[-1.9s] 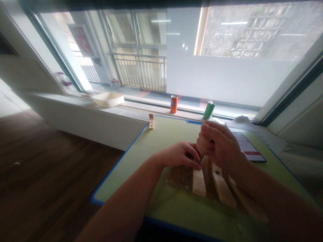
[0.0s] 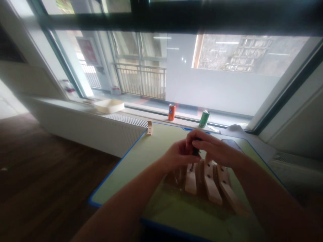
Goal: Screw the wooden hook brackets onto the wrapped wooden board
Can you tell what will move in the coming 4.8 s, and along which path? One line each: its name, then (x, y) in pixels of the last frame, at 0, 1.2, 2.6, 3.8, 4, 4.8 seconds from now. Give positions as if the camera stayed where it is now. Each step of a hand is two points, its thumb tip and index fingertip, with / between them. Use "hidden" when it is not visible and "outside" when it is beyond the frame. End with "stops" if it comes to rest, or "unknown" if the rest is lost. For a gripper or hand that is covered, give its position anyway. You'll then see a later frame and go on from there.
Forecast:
black-handled screwdriver: (195, 149) (202, 154) (201, 154) (198, 149) (198, 155) (202, 155)
left hand: (199, 162)/(197, 151) (199, 163)/(200, 155) (200, 160)/(204, 152) (200, 163)/(200, 164) (202, 167)/(202, 162) (202, 166)/(200, 156)
right hand: (194, 143)/(189, 145) (202, 147)/(205, 148) (199, 144)/(208, 148) (195, 150)/(194, 145) (201, 152)/(198, 149) (202, 144)/(214, 151)

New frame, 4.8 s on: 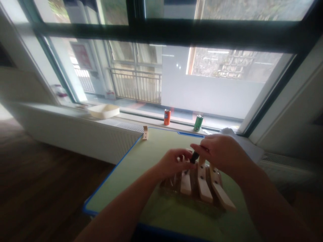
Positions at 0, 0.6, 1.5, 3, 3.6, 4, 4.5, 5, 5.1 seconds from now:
black-handled screwdriver: (194, 157) (194, 159) (195, 159) (193, 159) (193, 158) (190, 153) (228, 149) (230, 149) (236, 153)
left hand: (195, 167)/(194, 158) (195, 166)/(195, 164) (197, 171)/(197, 166) (196, 169)/(194, 168) (194, 168)/(193, 164) (190, 164)/(190, 160) (188, 155)/(189, 146) (190, 176)/(188, 145) (190, 177)/(188, 145)
right hand: (194, 147)/(205, 152) (191, 150)/(201, 154) (192, 150)/(207, 154) (192, 151)/(200, 153) (190, 153)/(203, 157) (187, 156)/(196, 159) (233, 130)/(240, 140) (239, 139)/(241, 148) (240, 145)/(240, 153)

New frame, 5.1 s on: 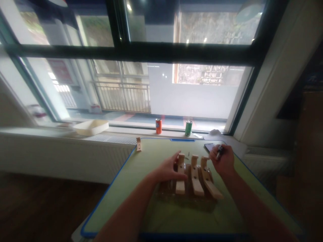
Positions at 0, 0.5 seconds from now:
left hand: (185, 179)/(181, 151) (184, 170)/(183, 153)
right hand: (222, 145)/(222, 152) (214, 149)/(215, 155)

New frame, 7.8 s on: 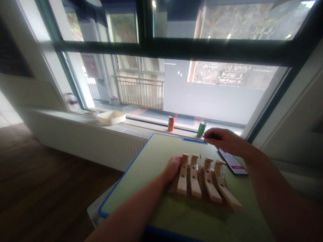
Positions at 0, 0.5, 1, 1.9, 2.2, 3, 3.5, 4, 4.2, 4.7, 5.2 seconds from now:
black-handled screwdriver: (212, 136) (209, 163) (209, 166) (204, 159) (201, 160) (208, 151) (202, 151) (201, 153) (200, 156) (202, 153) (203, 155)
wooden hook bracket: (183, 175) (189, 180) (189, 177) (193, 179) (192, 181) (190, 180) stops
left hand: (184, 162)/(187, 165) (188, 163)/(192, 163) (191, 162)/(193, 159) (187, 159)/(188, 154) (193, 162)/(193, 159) (193, 166)/(192, 166) (191, 166)/(191, 164) (191, 167)/(192, 165) (191, 168)/(192, 166) (190, 167)/(190, 167) (190, 166)/(189, 166)
right hand: (209, 140)/(204, 140) (208, 168)/(201, 169) (209, 171)/(204, 173) (200, 160)/(194, 161) (196, 162)/(191, 161) (211, 150)/(204, 142) (208, 151)/(200, 146) (206, 152)/(198, 147) (203, 154)/(196, 149) (206, 151)/(200, 145) (202, 149)/(195, 143)

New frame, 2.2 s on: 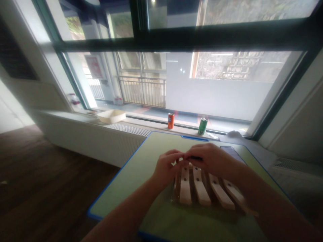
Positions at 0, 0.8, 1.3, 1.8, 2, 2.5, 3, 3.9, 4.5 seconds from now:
black-handled screwdriver: (196, 159) (202, 149) (196, 149) (195, 151) (194, 154) (196, 151) (197, 153) (195, 159) (194, 160)
wooden hook bracket: (185, 183) (185, 181) (185, 180) (186, 179) (186, 179) (184, 179) (184, 179) (179, 179) (178, 178)
left hand: (187, 161)/(188, 158) (188, 165)/(188, 165) (187, 165)/(187, 163) (186, 166)/(189, 164) (186, 167)/(188, 164) (186, 166)/(186, 166) (185, 165)/(185, 165) (183, 164)/(184, 165) (181, 166)/(183, 165)
right hand: (190, 161)/(184, 160) (206, 147)/(199, 138) (203, 148)/(195, 142) (200, 150)/(192, 144) (197, 152)/(190, 146) (200, 148)/(194, 142) (197, 146)/(189, 139) (190, 162)/(183, 164) (187, 167)/(182, 170)

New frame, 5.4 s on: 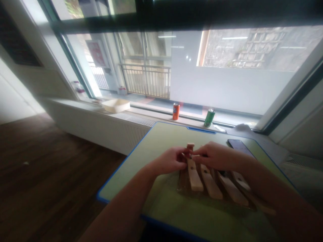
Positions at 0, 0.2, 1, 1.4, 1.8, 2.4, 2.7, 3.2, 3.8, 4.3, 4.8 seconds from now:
black-handled screwdriver: hidden hidden (201, 134) (200, 140) (199, 141) (194, 142) (191, 142) (190, 142) (193, 141) (198, 142) (196, 142)
left hand: (187, 165)/(195, 156) (190, 159)/(194, 156) (192, 157)/(192, 159) (192, 158)/(191, 160) (193, 157)/(192, 160) (192, 158)/(191, 160) (192, 158)/(191, 160) (192, 158)/(190, 160) (193, 157)/(194, 161) (195, 155)/(197, 158) (193, 155)/(196, 158)
right hand: (196, 158)/(202, 166) (196, 160)/(196, 165) (203, 124)/(199, 121) (204, 120)/(209, 130) (202, 124)/(207, 133) (191, 126)/(203, 136) (186, 128)/(196, 138) (184, 128)/(194, 138) (191, 128)/(201, 137) (196, 129)/(205, 138) (194, 129)/(206, 138)

